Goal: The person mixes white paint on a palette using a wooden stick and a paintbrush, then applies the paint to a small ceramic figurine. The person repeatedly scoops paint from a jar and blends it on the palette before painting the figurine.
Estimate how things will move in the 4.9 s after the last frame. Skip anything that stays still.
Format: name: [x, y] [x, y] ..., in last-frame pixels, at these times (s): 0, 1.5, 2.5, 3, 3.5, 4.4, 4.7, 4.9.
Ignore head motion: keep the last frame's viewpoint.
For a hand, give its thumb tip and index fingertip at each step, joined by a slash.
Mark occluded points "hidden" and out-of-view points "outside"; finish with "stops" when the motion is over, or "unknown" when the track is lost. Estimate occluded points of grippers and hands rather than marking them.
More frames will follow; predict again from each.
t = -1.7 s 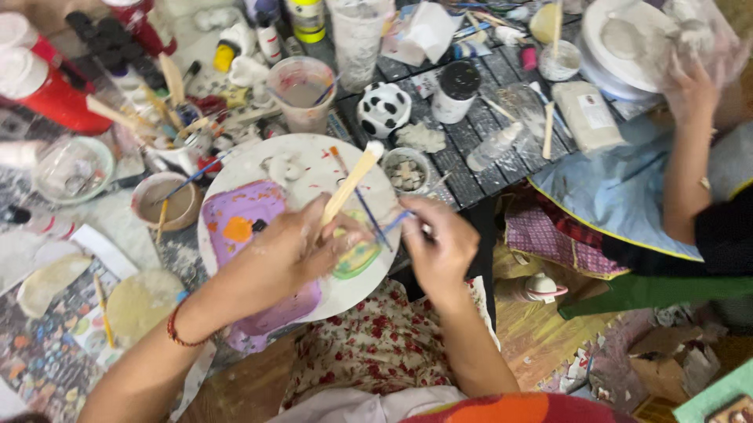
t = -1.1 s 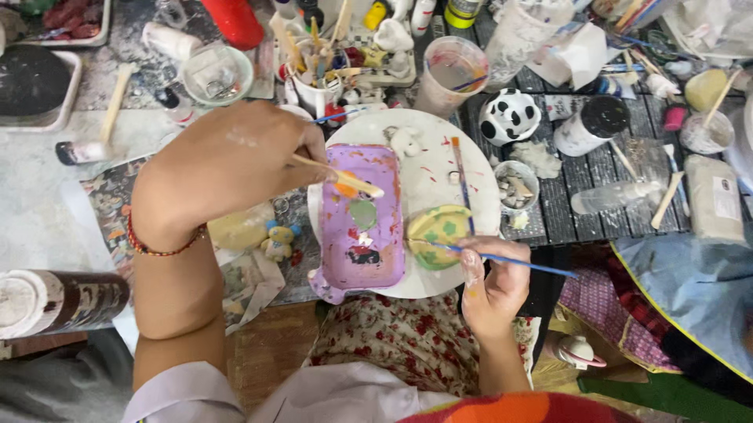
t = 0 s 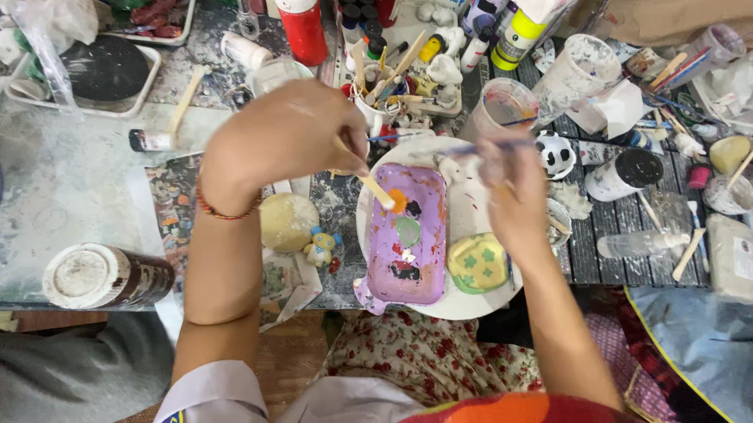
wooden stir stick: [369, 182] [404, 231] [403, 223] stops
thin blue paintbrush: [482, 148] [483, 289] [472, 298] [472, 298] [475, 298] [471, 299] [467, 302] [474, 304]
left hand: [357, 166]/[351, 153] [397, 220]/[394, 205] [396, 208]/[393, 194] stops
right hand: [485, 154]/[486, 148] [471, 284]/[476, 280] [456, 289]/[463, 286] [457, 290]/[463, 287] [456, 287]/[461, 283] [453, 291]/[459, 286] stops

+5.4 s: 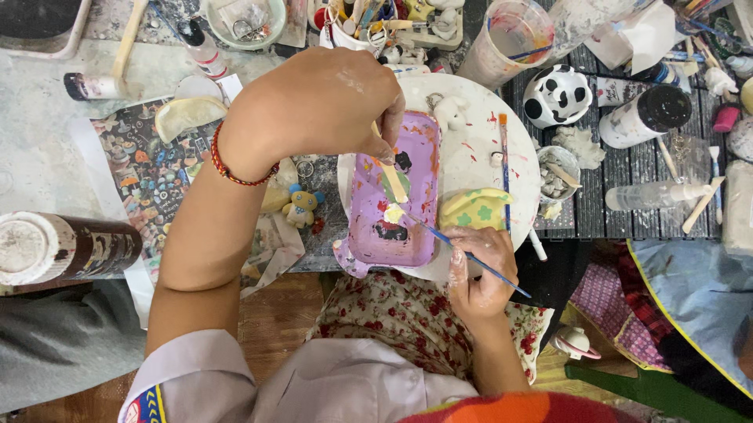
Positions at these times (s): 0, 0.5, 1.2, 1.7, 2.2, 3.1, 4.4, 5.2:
thin blue paintbrush: [466, 254] [457, 263] [459, 262] [460, 262] [460, 260] [455, 262] [453, 269] [459, 259]
right hand: [448, 245]/[454, 243] [441, 250]/[447, 247] [441, 250]/[448, 248] [441, 252]/[446, 248] [441, 250]/[448, 247] [439, 252]/[445, 249] [434, 258]/[443, 253] [440, 246]/[446, 243]

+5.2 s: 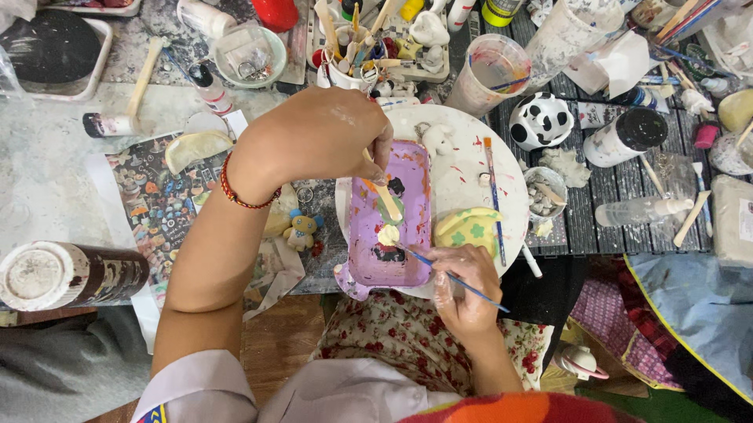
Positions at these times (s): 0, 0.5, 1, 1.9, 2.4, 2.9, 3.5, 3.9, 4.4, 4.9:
right hand: [436, 266]/[441, 262] [428, 274]/[436, 269] [431, 270]/[437, 266] [433, 271]/[443, 269] [436, 272]/[447, 268] [436, 274]/[450, 271] [435, 274]/[448, 275] stops

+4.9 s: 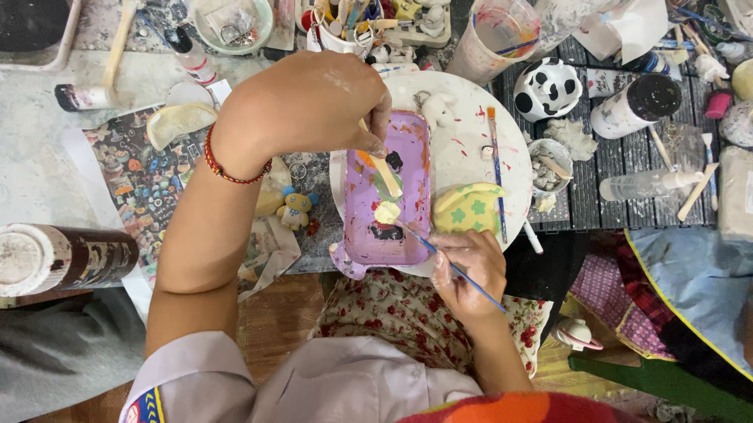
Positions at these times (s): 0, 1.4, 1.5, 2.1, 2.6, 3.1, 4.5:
thin blue paintbrush: [451, 264] [450, 268] [444, 268] [433, 262] [446, 272] stops

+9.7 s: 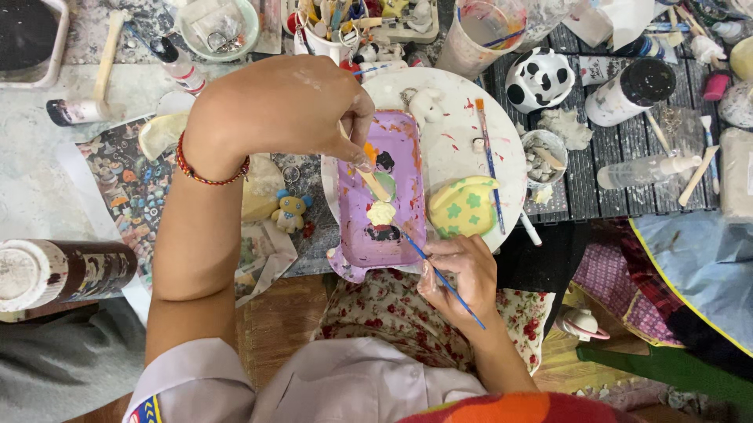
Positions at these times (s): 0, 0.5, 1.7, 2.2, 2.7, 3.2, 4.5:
wooden stir stick: [366, 175] [366, 177] [364, 176] [366, 175] [398, 137] [470, 28] hidden
thin blue paintbrush: [439, 275] [442, 270] [442, 275] [444, 276] [436, 271] [449, 266] [459, 263]
left hand: [353, 158]/[345, 135] [351, 157]/[349, 134] [350, 156]/[341, 136] [352, 156]/[342, 134] [382, 118]/[355, 109] [433, 20]/[423, 14] [417, 149]/[412, 129]
right hand: [419, 260]/[437, 258] [425, 255]/[442, 256] [424, 256]/[442, 261] [423, 258]/[440, 262] [414, 260]/[431, 258] [427, 256]/[445, 253] [432, 248]/[446, 247]

